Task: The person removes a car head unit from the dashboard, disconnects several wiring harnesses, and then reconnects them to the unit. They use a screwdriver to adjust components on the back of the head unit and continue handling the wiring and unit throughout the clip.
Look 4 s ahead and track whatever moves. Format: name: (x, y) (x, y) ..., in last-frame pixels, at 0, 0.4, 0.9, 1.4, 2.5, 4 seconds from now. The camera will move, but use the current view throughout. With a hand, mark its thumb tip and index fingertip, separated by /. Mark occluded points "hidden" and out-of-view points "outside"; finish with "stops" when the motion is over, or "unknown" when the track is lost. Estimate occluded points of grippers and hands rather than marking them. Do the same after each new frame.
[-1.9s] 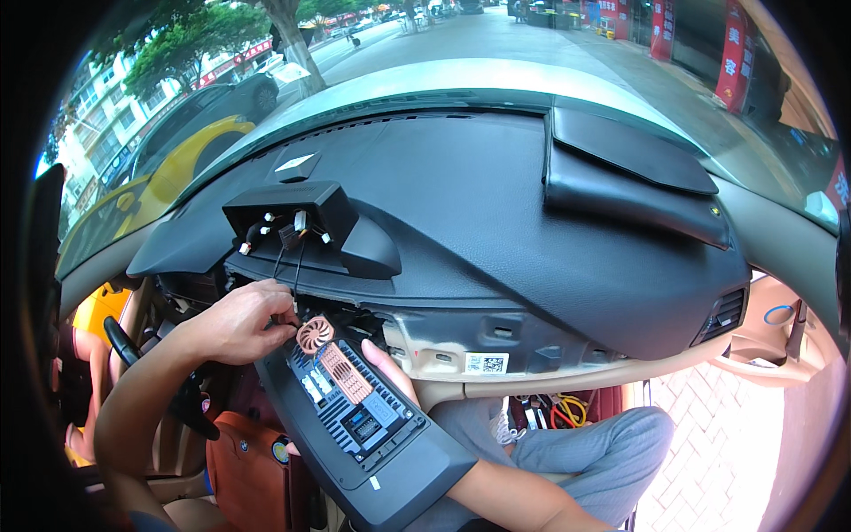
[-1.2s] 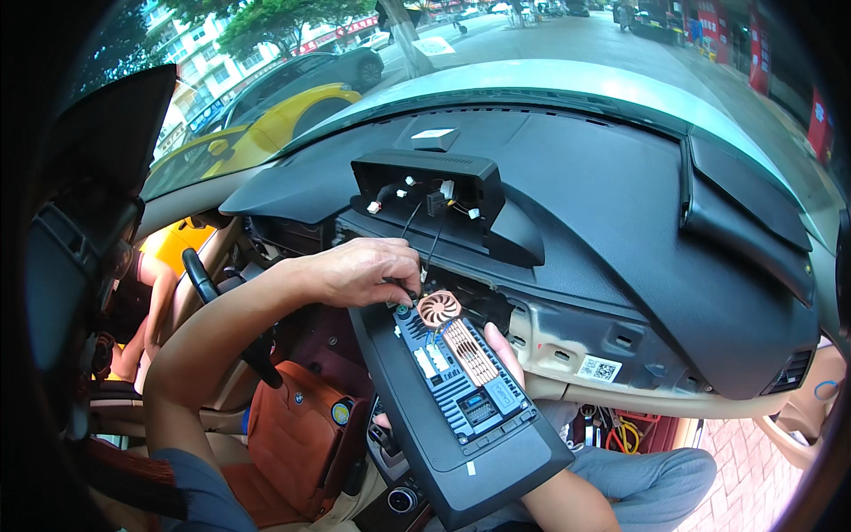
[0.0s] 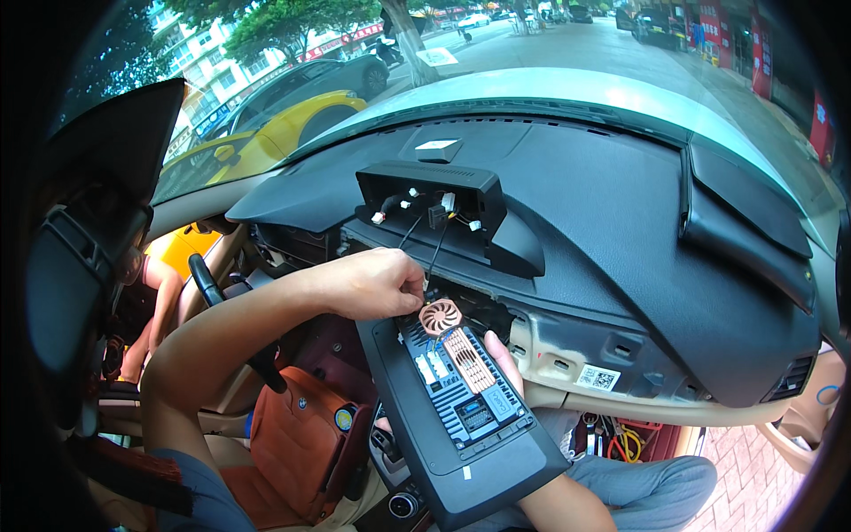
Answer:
left hand: (417, 309)/(409, 303) (414, 302)/(414, 278) (408, 306)/(412, 286) (407, 314)/(398, 300) (399, 310)/(392, 301) (401, 308)/(392, 298)
right hand: (489, 333)/(414, 332) (483, 332)/(407, 340) (482, 330)/(409, 336) (480, 332)/(407, 338) (475, 329)/(418, 330) (472, 329)/(415, 333)

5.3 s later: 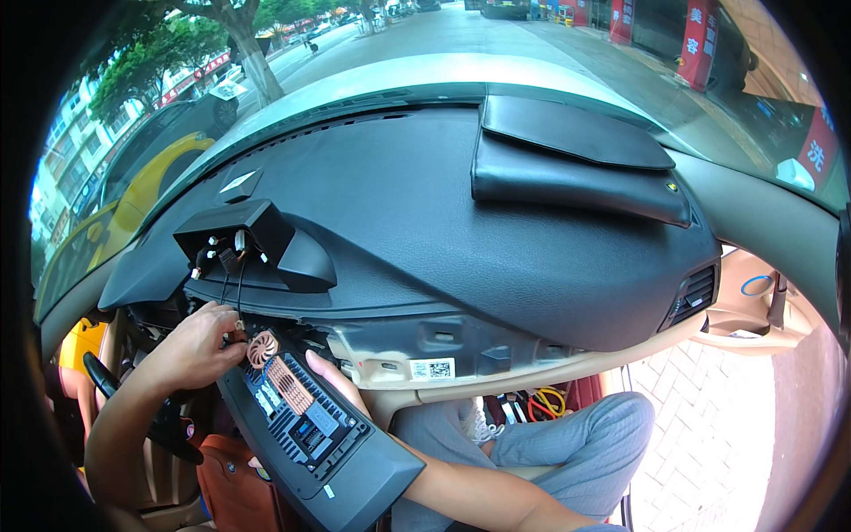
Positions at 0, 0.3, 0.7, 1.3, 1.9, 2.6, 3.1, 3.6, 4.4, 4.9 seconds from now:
car head unit with copper fan: (302, 418) (307, 422) (318, 422) (330, 419) (326, 412) (315, 412) (300, 409) (295, 411) (292, 415) (300, 417)
right hand: (309, 351)/(250, 372) (316, 352)/(250, 380) (323, 350)/(259, 371) (331, 348)/(263, 372) (332, 342)/(267, 370) (316, 340)/(248, 379) (305, 338)/(241, 376) (304, 339)/(243, 374) (304, 339)/(243, 370) (308, 345)/(244, 371)

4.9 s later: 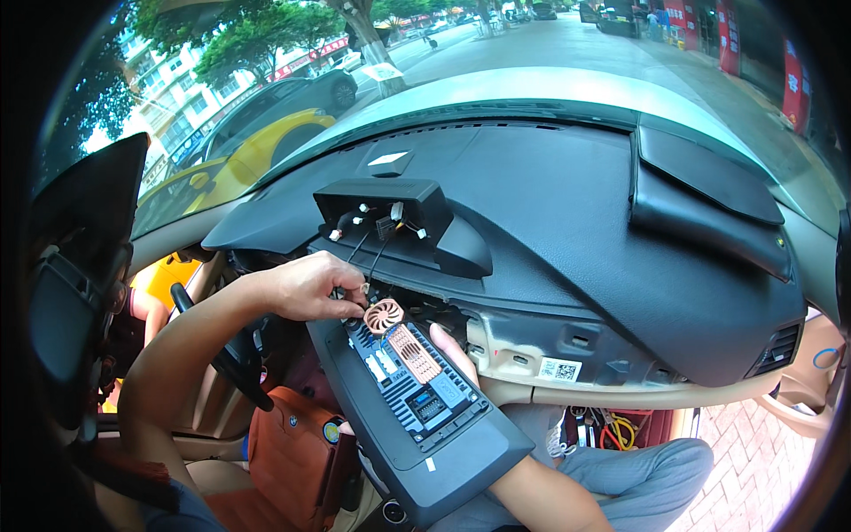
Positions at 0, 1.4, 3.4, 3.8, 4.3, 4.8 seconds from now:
car head unit with copper fan: (410, 391) (426, 407) (403, 388) (412, 391) (416, 387) (422, 386)
thin black antenna cable: (358, 247) (362, 268) (363, 261) (372, 260) (376, 256) (388, 254)
left hand: (357, 317)/(353, 307) (351, 321)/(357, 312) (370, 317)/(359, 315) (376, 315)/(368, 312) (384, 307)/(372, 312) (386, 312)/(372, 312)
right hand: (435, 325)/(366, 336) (445, 344)/(371, 356) (428, 322)/(357, 344) (438, 316)/(364, 329) (449, 313)/(370, 321) unknown

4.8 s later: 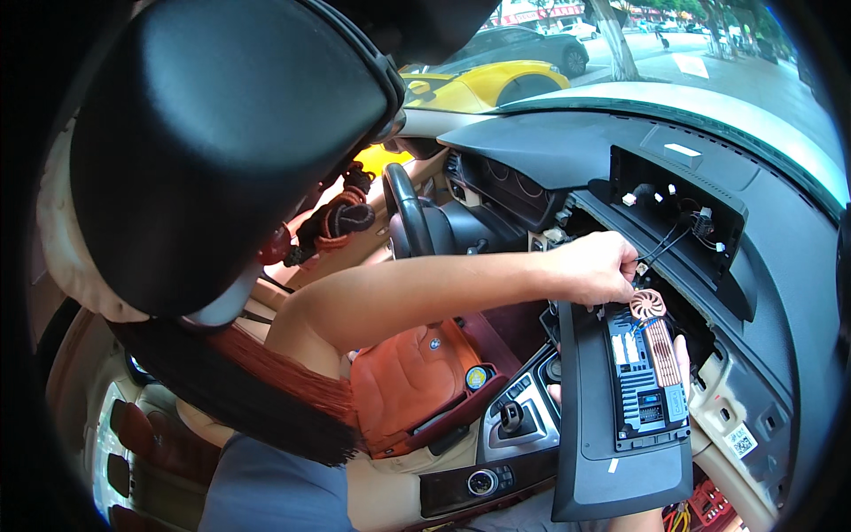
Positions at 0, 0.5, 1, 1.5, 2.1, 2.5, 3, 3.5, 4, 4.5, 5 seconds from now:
car head unit with copper fan: (628, 391) (630, 392) (633, 395) (632, 399) (615, 393) (615, 390) (621, 385) (593, 357) (618, 393) (607, 383) (592, 371)
thin black antenna cable: (658, 245) (658, 244) (643, 238) (651, 242) (641, 239) (647, 239) (652, 234) (650, 235) (649, 236) (644, 229) (644, 229)
left hand: (629, 299)/(614, 293) (629, 299)/(615, 288) (615, 296)/(618, 289) (622, 300)/(622, 288) (592, 291)/(592, 283) (586, 288)/(592, 281) (587, 293)/(587, 280) (571, 271)/(581, 266) (590, 296)/(601, 286) (539, 242)/(566, 237) (496, 282)/(618, 260)

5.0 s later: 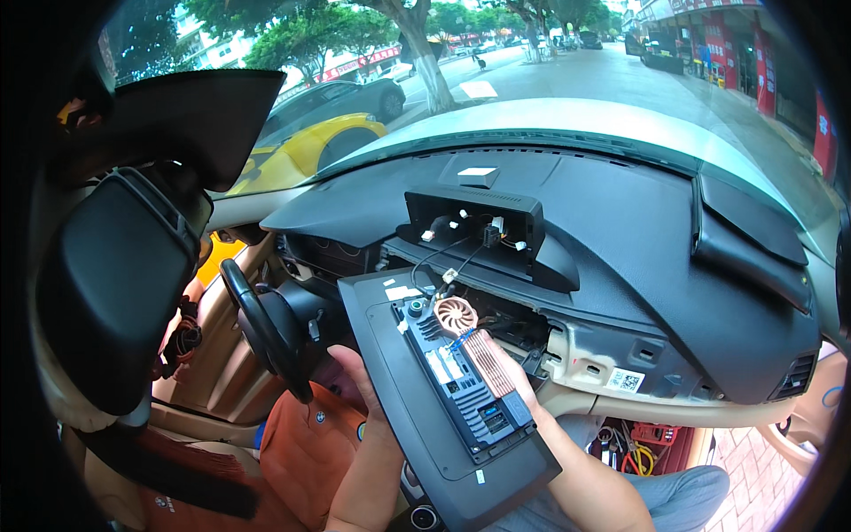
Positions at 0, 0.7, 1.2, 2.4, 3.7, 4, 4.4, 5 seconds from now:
car head unit with copper fan: (449, 388) (443, 380) (451, 365) (446, 383) (410, 398) (406, 394) (444, 392) (431, 384)
thin black antenna cable: (429, 257) (429, 257) (447, 264) hidden (474, 271) stops
left hand: (329, 346)/(431, 290) (356, 336)/(436, 298) (369, 328)/(459, 314) (347, 323)/(409, 282) (318, 332)/(389, 297) (319, 337)/(393, 305) (333, 345)/(411, 305) (338, 349)/(412, 311)
right hand: (482, 335)/(455, 331) (473, 299)/(470, 277) (460, 307)/(459, 284) (446, 311)/(436, 299) (637, 446)/(640, 437) (588, 452)/(589, 440) (624, 458)/(628, 449) (611, 513)/(611, 509)

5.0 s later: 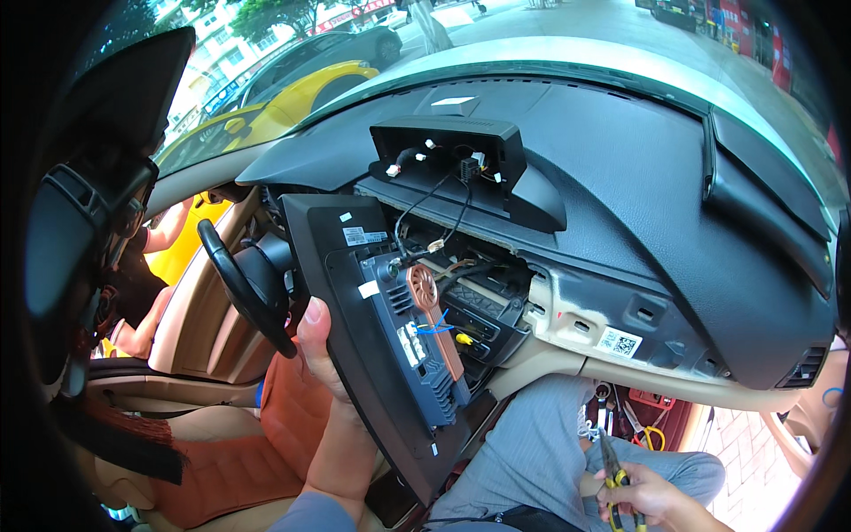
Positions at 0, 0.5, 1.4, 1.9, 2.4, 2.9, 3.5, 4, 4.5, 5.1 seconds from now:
car head unit with copper fan: (392, 339) (404, 338) (411, 335) (413, 330) (403, 324) (411, 334) (413, 334) (393, 334) (373, 345) (383, 329)
yellow-handled needle-nose pliers: (616, 481) (539, 341) (505, 315) (512, 312) (518, 322) (520, 299) (517, 320) (544, 346) (647, 429) hidden
left hand: (288, 303)/(371, 256) (324, 322)/(409, 265) (316, 327)/(412, 268) (341, 331)/(430, 276) (359, 344)/(425, 277) (319, 332)/(430, 274) (325, 337)/(436, 275) (283, 326)/(385, 254) (253, 285)/(333, 238) (280, 282)/(348, 234)
right hand: (599, 486)/(600, 480) (567, 384)/(573, 361) (544, 350)/(553, 323) (550, 342)/(558, 314) (572, 372)/(561, 334) (568, 333)/(563, 275) (562, 363)/(567, 322) (585, 400)/(577, 347) (652, 430)/(657, 417) (470, 255)/(460, 233)

